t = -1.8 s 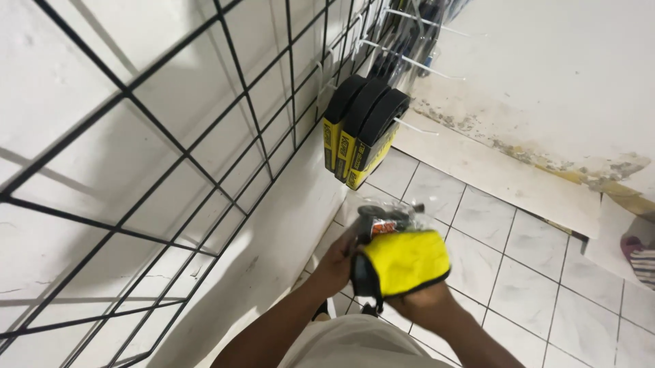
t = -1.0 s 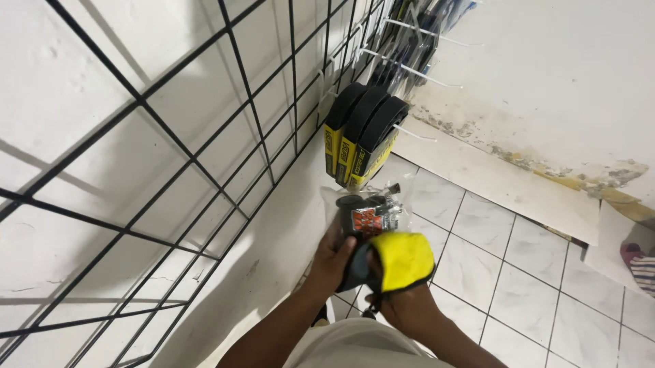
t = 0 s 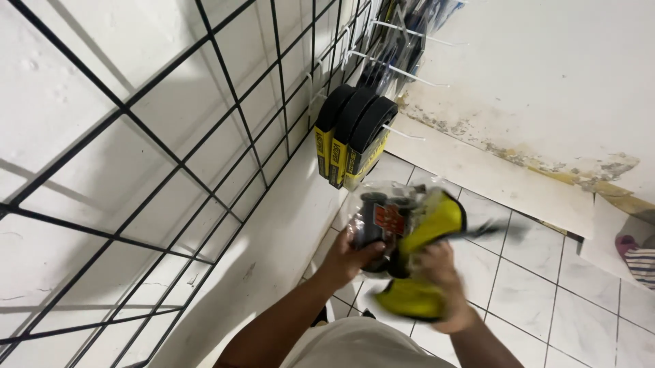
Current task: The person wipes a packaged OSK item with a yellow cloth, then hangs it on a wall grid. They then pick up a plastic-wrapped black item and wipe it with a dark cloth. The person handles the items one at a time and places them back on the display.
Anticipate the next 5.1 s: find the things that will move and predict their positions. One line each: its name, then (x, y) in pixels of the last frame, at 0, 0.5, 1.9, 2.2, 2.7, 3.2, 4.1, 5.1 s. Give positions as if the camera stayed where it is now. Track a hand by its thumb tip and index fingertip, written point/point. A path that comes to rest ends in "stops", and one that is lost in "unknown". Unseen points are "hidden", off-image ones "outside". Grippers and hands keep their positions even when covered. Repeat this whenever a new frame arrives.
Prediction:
yellow and gray cloth: (428, 250) (413, 226) (407, 241) (409, 241) (425, 240) (435, 240) (424, 241) (423, 222)
plastic-wrapped black grips with orange label: (384, 227) (385, 217) (382, 276) (379, 267) (381, 239) (390, 224) (408, 210) (407, 200)
left hand: (379, 250)/(373, 216) (395, 272)/(398, 249) (388, 269)/(387, 257) (383, 262)/(387, 247) (380, 261)/(393, 221) (379, 242)/(384, 212) (389, 229)/(403, 191) (383, 217)/(398, 204)
right hand: (407, 296)/(411, 269) (395, 238)/(399, 190) (401, 209)/(405, 200) (401, 216)/(397, 202) (426, 223)/(428, 216) (485, 216)/(462, 216) (461, 205)/(453, 215) (388, 236)/(401, 193)

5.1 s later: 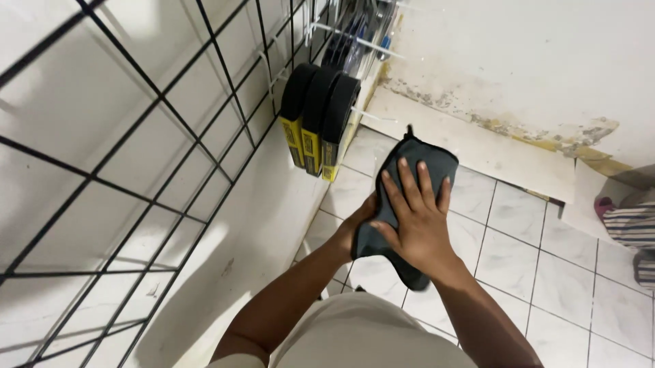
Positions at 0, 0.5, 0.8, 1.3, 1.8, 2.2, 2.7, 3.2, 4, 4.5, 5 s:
yellow and gray cloth: (407, 204) (416, 192) (414, 204) (419, 216) (412, 249) (414, 236) (430, 232) (405, 235) (429, 207) (399, 238) (408, 225)
plastic-wrapped black grips with orange label: (390, 183) (390, 178) (387, 168) (395, 177) (394, 178) (413, 166) (397, 175) (379, 161) (386, 185) (377, 173) (381, 176)
left hand: (367, 200)/(382, 186) (360, 182)/(381, 158) (375, 194)/(380, 169) (356, 183)/(374, 163) (362, 185)/(389, 168) (384, 220)/(385, 195) (378, 232)/(384, 197) (387, 213)/(365, 175) (402, 242)/(383, 205) (390, 228)/(375, 197) (397, 230)/(379, 194)
right hand: (372, 221)/(383, 175) (405, 235)/(396, 209) (373, 234)/(382, 194) (418, 218)/(425, 177) (427, 215)/(424, 214) (441, 205)/(437, 205) (442, 202)/(439, 204) (423, 233)/(428, 221) (422, 194)/(435, 190) (406, 227)/(406, 212) (410, 211)/(417, 208)

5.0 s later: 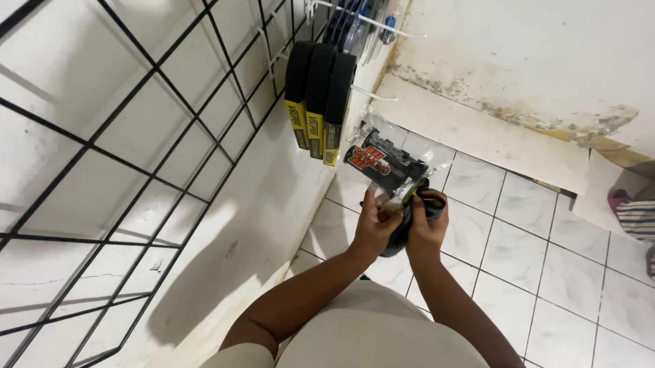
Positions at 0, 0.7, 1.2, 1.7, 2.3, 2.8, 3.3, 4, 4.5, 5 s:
yellow and gray cloth: (411, 213) (416, 207) (410, 215) (404, 217) (439, 191) (403, 226) (428, 205) (446, 211) (425, 199) (454, 198)
plastic-wrapped black grips with orange label: (385, 164) (382, 167) (381, 168) (384, 163) (387, 178) (390, 169) (390, 177) (389, 180) (398, 187) (392, 187)
left hand: (400, 218)/(382, 182) (400, 217)/(379, 182) (396, 214)/(377, 182) (397, 216)/(383, 180) (400, 225)/(386, 196) (401, 221)/(389, 188) (404, 230)/(386, 194) (372, 228)/(373, 193) (379, 229)/(377, 189) (380, 219)/(372, 179)
right hand: (413, 198)/(420, 195) (423, 184)/(432, 184) (428, 182)/(432, 185) (401, 201)/(411, 198) (449, 177)/(457, 177) (405, 209)/(412, 207) (433, 186)/(443, 185) (474, 192)/(466, 182) (412, 207)/(421, 193) (462, 214)/(458, 197)

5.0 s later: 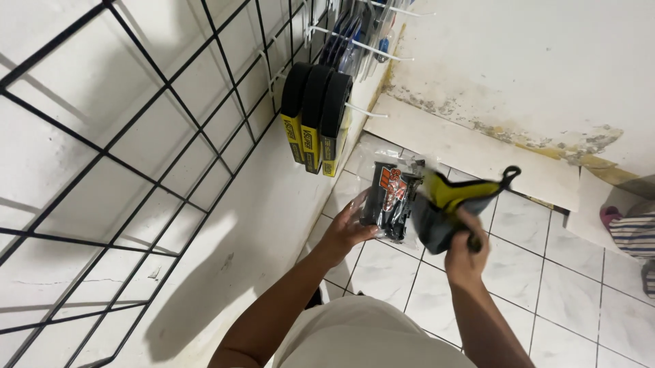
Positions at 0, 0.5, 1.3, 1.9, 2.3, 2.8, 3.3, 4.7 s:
yellow and gray cloth: (450, 210) (409, 192) (399, 204) (409, 195) (405, 200) (404, 201) (398, 212) (453, 213)
plastic-wrapped black grips with orange label: (390, 199) (376, 220) (381, 214) (379, 215) (377, 215) (377, 216) (386, 191) (389, 197)
left hand: (379, 230)/(371, 191) (390, 242)/(387, 217) (384, 246)/(379, 224) (391, 245)/(385, 202) (392, 243)/(385, 198) (388, 241)/(384, 201) (377, 229)/(364, 180) (378, 233)/(366, 185)
right hand: (458, 225)/(454, 209) (380, 218)/(371, 188) (376, 241)/(370, 216) (392, 206)/(384, 180) (388, 218)/(379, 191) (384, 226)/(376, 193) (391, 234)/(388, 200) (490, 192)/(464, 189)

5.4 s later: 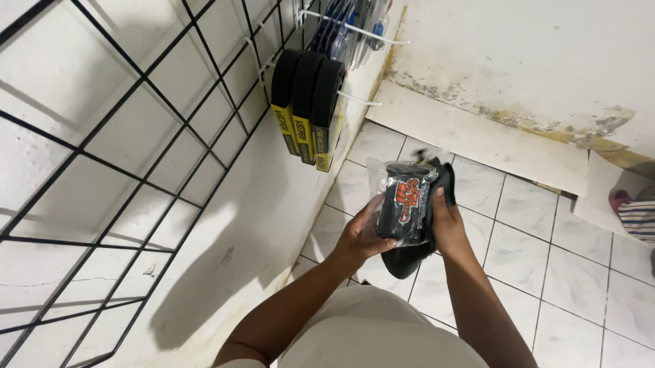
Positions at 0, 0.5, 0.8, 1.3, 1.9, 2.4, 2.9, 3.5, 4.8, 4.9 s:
yellow and gray cloth: (430, 220) (446, 215) (416, 229) (419, 190) (417, 184) (411, 190) (417, 172) (401, 195) (410, 181) (405, 181)
plastic-wrapped black grips with orange label: (405, 202) (415, 188) (387, 198) (384, 200) (380, 194) (372, 195) (377, 190) (362, 203) (364, 204) (358, 199)
left hand: (399, 246)/(384, 189) (385, 217)/(369, 184) (355, 180)/(390, 193) (370, 171)/(381, 180) (362, 191)/(389, 169) (361, 179)/(383, 183) (353, 174)/(408, 178) (349, 177)/(393, 177) (344, 194)/(377, 163) (341, 191)/(374, 158)
right hand: (427, 177)/(424, 180) (443, 207)/(447, 202) (405, 239)/(407, 225) (392, 210)/(400, 167) (385, 222)/(400, 173) (389, 234)/(396, 187) (391, 217)/(408, 165) (369, 262)/(379, 193) (375, 210)/(383, 161) (382, 215)/(393, 173)

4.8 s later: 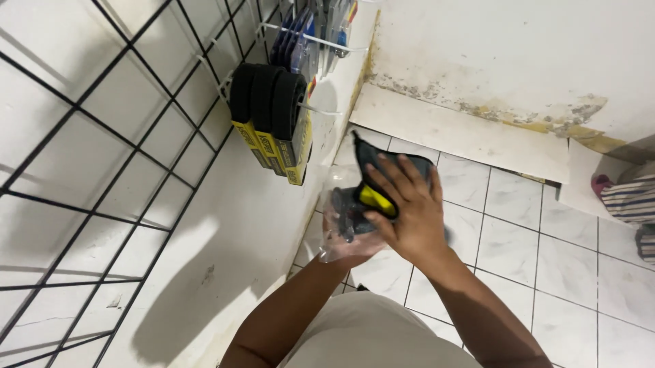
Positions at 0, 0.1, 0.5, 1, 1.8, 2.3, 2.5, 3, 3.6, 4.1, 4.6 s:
yellow and gray cloth: (394, 184) (389, 184) (403, 183) (401, 197) (404, 191) (396, 201) (399, 199) (402, 194) (400, 198) (393, 204) (395, 207)
plastic-wrapped black grips with orange label: (350, 210) (344, 205) (354, 205) (352, 205) (364, 215) (356, 210) (356, 210) (368, 214) (361, 225) (359, 244) (360, 240)
left hand: (329, 201)/(361, 167) (326, 198)/(357, 163) (333, 191)/(366, 161) (321, 189)/(366, 159) (347, 186)/(390, 169) (407, 233)/(393, 186) (371, 194)/(391, 181) (355, 189)/(394, 187) (370, 198)/(398, 177) (351, 187)/(394, 180) (358, 196)/(389, 200)
right hand: (361, 216)/(366, 166) (369, 220)/(377, 177) (383, 221)/(396, 175) (380, 236)/(394, 191) (378, 228)/(382, 181) (396, 241)/(378, 217) (415, 231)/(385, 221) (384, 235)/(376, 198) (373, 233)/(369, 194) (366, 247)/(362, 218) (373, 238)/(366, 222)

